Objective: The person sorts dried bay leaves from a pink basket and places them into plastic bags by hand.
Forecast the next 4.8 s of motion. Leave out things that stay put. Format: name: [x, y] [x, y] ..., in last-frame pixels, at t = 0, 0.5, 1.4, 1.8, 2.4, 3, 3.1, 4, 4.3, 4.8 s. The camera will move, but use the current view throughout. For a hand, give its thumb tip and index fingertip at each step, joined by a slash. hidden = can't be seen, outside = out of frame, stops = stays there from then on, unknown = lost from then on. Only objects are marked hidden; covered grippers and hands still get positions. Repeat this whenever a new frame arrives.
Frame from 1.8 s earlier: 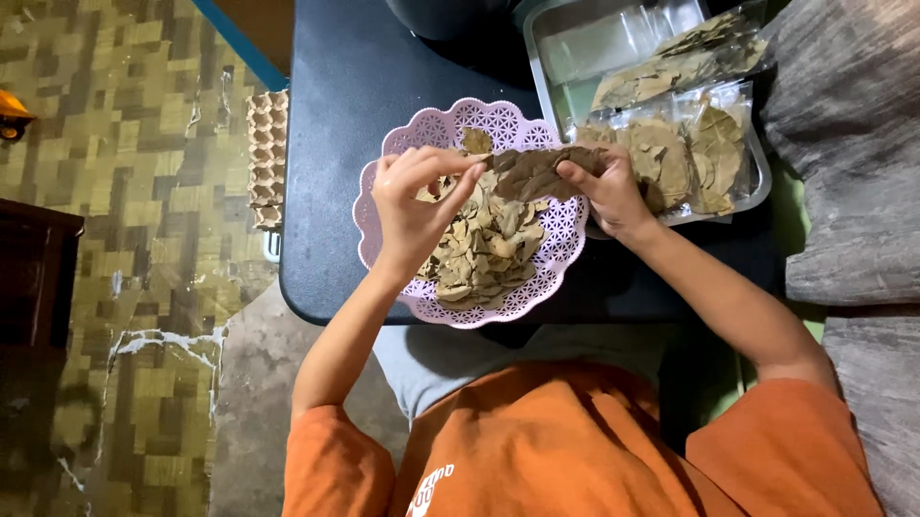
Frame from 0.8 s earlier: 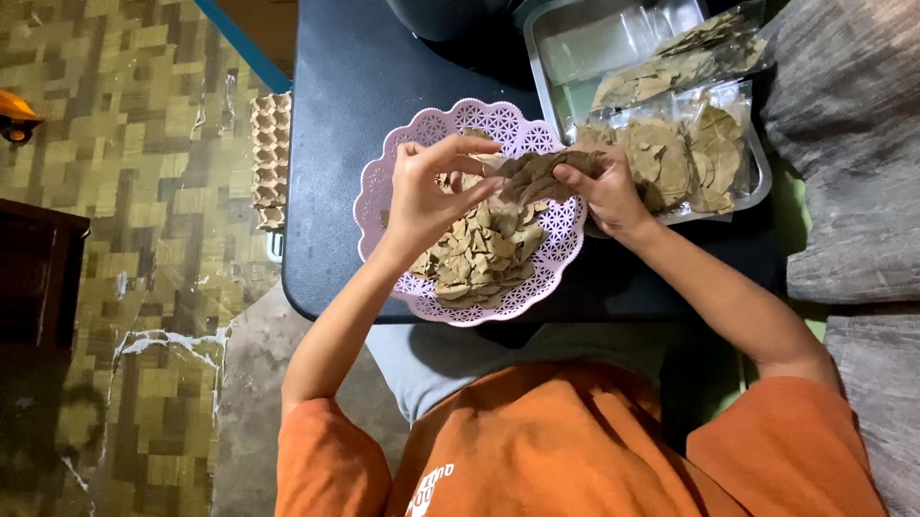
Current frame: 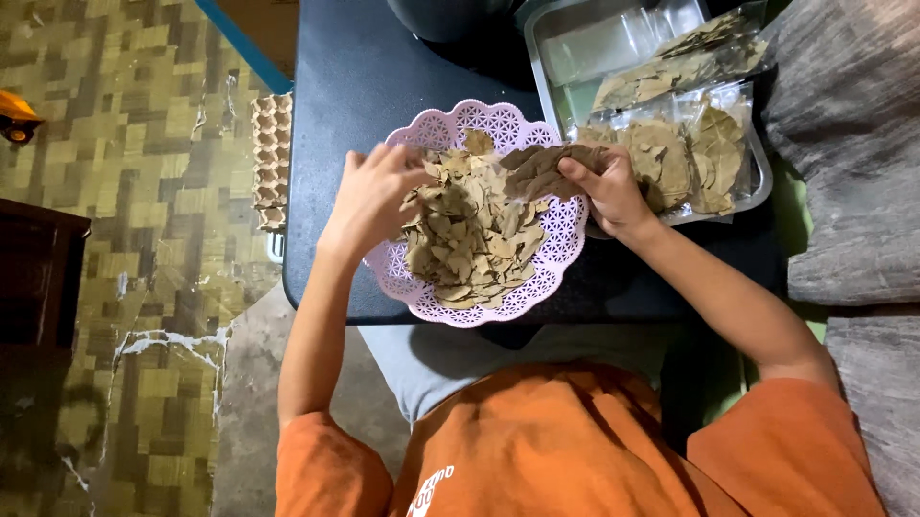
narrow dried bay leaf: hidden hidden [467, 172] [468, 184] [508, 190] [504, 187] [506, 188] [515, 193] hidden hidden
left hand: [421, 203]/[431, 185] [412, 205]/[415, 186] [443, 183]/[449, 175] [439, 193]/[447, 185] [489, 200]/[494, 193] [478, 185]/[482, 179] [484, 194]/[487, 189] [500, 211]/[503, 204] [455, 172]/[469, 179] [447, 226]/[460, 218]
right hand: [553, 157]/[554, 163] [554, 157]/[552, 160] [553, 160]/[553, 161] [553, 158]/[553, 161] [554, 159]/[554, 163] [557, 159]/[556, 162] [556, 158]/[556, 162] [555, 162]/[554, 166] [559, 157]/[557, 160] [567, 144]/[571, 156]

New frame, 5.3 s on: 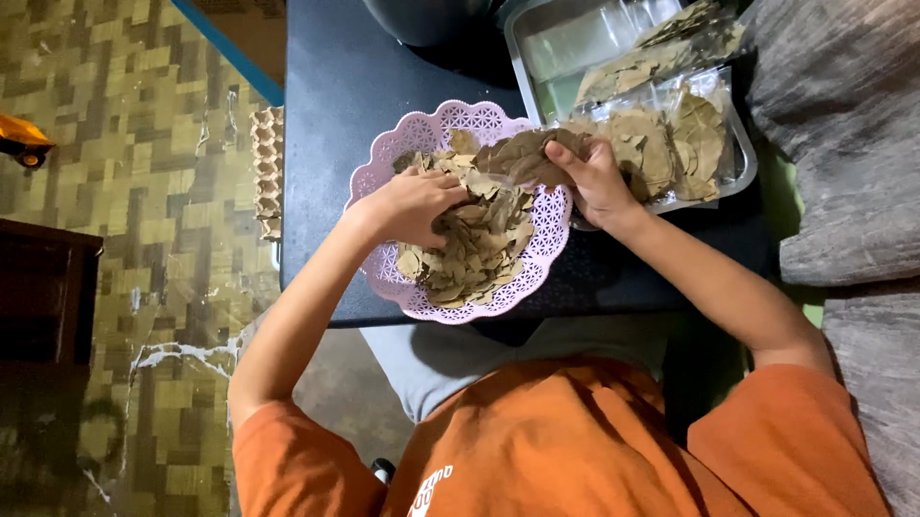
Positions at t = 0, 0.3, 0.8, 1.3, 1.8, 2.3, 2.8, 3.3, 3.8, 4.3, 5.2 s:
large dried bay leaf: hidden hidden hidden hidden hidden hidden hidden [426, 157] [435, 142] [455, 153] [492, 149]
left hand: [440, 244]/[460, 207] [448, 266]/[466, 212] [456, 267]/[473, 217] [460, 292]/[454, 234] [458, 233]/[451, 220] [467, 256]/[461, 225] [446, 226]/[450, 206] [399, 162]/[398, 156] [393, 152]/[395, 150] [420, 165]/[423, 164] [475, 139]/[467, 137]

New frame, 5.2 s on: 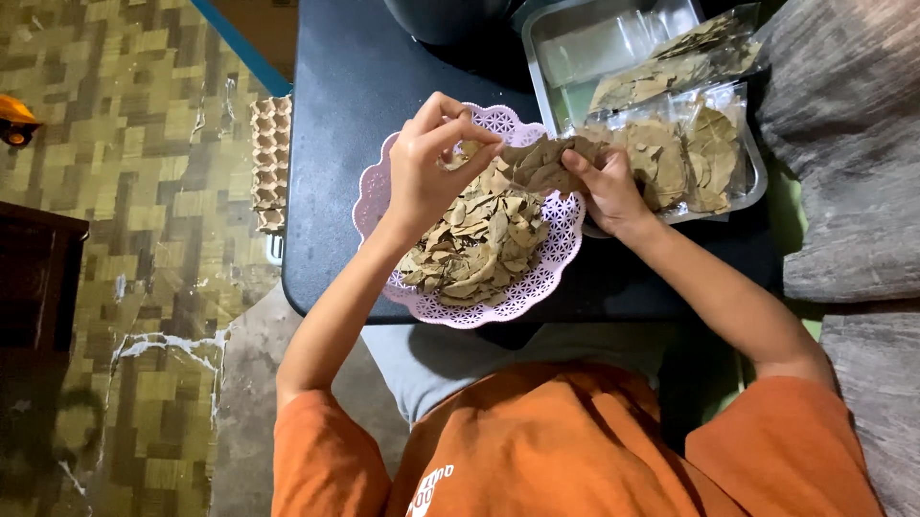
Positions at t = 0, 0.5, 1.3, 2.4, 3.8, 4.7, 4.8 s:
left hand: [502, 142]/[494, 140] [504, 165]/[508, 149] [503, 167]/[504, 157] [491, 185]/[486, 180] [459, 160]/[459, 150] [496, 168]/[501, 163] [494, 164]/[499, 164]
right hand: [566, 157]/[569, 161] [560, 155]/[558, 158] [558, 154]/[561, 153] [568, 155]/[566, 148] [576, 142]/[573, 144] [561, 148]/[563, 144] [569, 150]/[572, 146]

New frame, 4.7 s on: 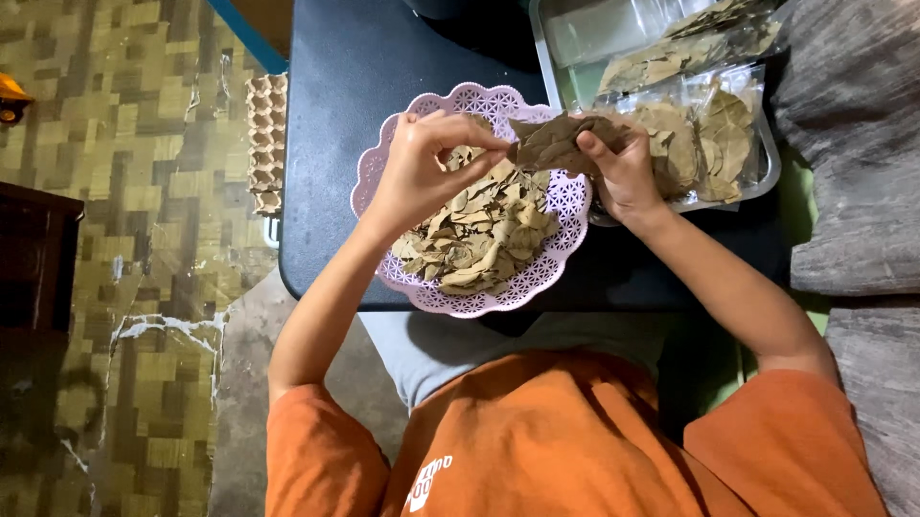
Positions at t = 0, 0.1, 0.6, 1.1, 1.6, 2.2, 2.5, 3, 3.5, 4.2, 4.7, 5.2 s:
small dried bay leaf: hidden hidden hidden hidden hidden [483, 123] [513, 117] [538, 114] hidden hidden hidden hidden
rounded dried bay leaf: hidden hidden hidden hidden hidden hidden hidden hidden hidden hidden [438, 152] [473, 119]
left hand: [500, 155]/[505, 150] [498, 151]/[503, 151] [489, 163]/[501, 137] [490, 178]/[489, 162] [477, 172]/[476, 164] [470, 133]/[464, 135] [486, 128]/[482, 127] [509, 123]/[518, 122] [510, 127]/[502, 103] [395, 194]/[414, 185] [425, 167]/[427, 162] [470, 135]/[473, 129]
right hand: [568, 134]/[569, 130] [576, 136]/[579, 132] [576, 133]/[581, 131] [578, 126]/[575, 131] [581, 127]/[581, 133] [576, 128]/[581, 134] [577, 129]/[580, 134] [577, 126]/[577, 133] [582, 136]/[579, 129] [588, 118]/[587, 130] [589, 117]/[587, 128] [583, 124]/[582, 128]

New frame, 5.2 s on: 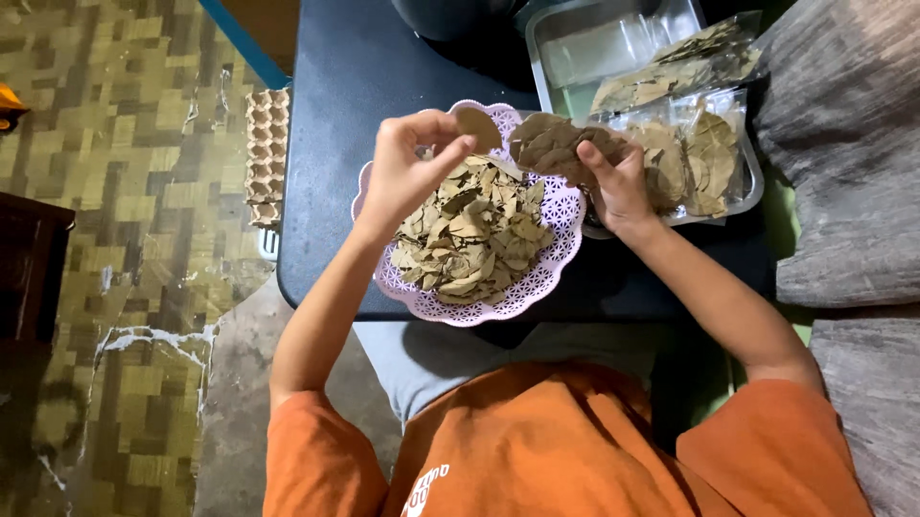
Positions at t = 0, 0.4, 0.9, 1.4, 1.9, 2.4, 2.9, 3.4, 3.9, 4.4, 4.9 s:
rounded dried bay leaf: [477, 129] [504, 147] [513, 150] hidden hidden hidden hidden hidden hidden hidden hidden
oval dried bay leaf: hidden hidden hidden hidden hidden hidden hidden [476, 202] [465, 140] [502, 143] [523, 134]
left hand: [474, 144]/[476, 139] [489, 163]/[496, 156] [500, 153]/[491, 152] [487, 144]/[485, 146] [444, 234]/[440, 223] [471, 239]/[470, 219] [475, 209]/[484, 194] [470, 198]/[473, 191] [459, 141]/[452, 130] [485, 143]/[482, 137] [503, 142]/[498, 134]

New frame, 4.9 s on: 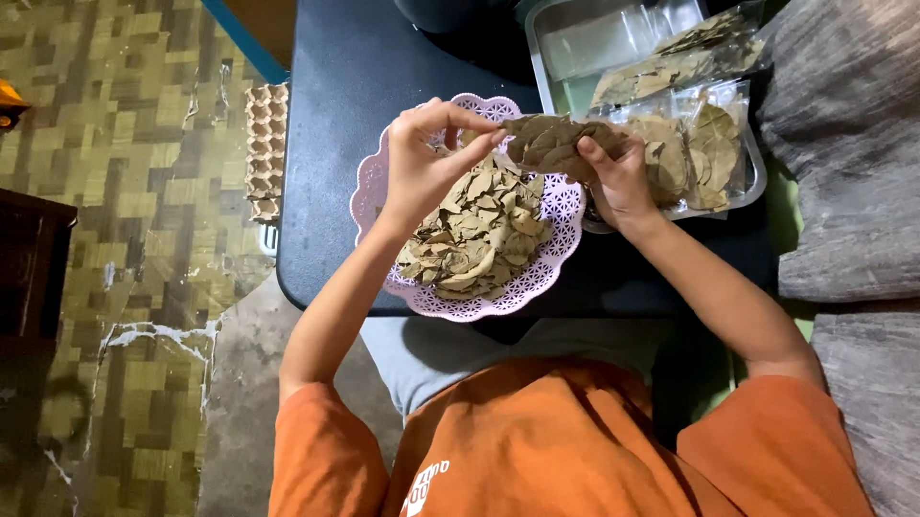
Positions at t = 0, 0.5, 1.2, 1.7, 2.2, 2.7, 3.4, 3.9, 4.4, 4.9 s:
clear plastic bag of bay leaves: [561, 148] [560, 151] [555, 157] [563, 165] [521, 204] [527, 228] [530, 131] [602, 135] [599, 156] [599, 156]
left hand: [500, 138]/[495, 130] [509, 141]/[507, 126] [491, 151]/[506, 113] [516, 170]/[522, 163] [480, 209]/[477, 212] [489, 224]/[493, 206] [495, 115]/[499, 114] [605, 53]/[607, 64] [636, 78]/[613, 88] [625, 62]/[602, 99]
right hand: [576, 135]/[575, 139] [578, 136]/[582, 150] [576, 157]/[579, 154] [574, 160]/[567, 145] [724, 340]/[716, 297] [777, 408]/[757, 380] [719, 308]/[708, 296] [747, 242]/[784, 209] [787, 243]/[793, 194] [659, 241]/[663, 219]

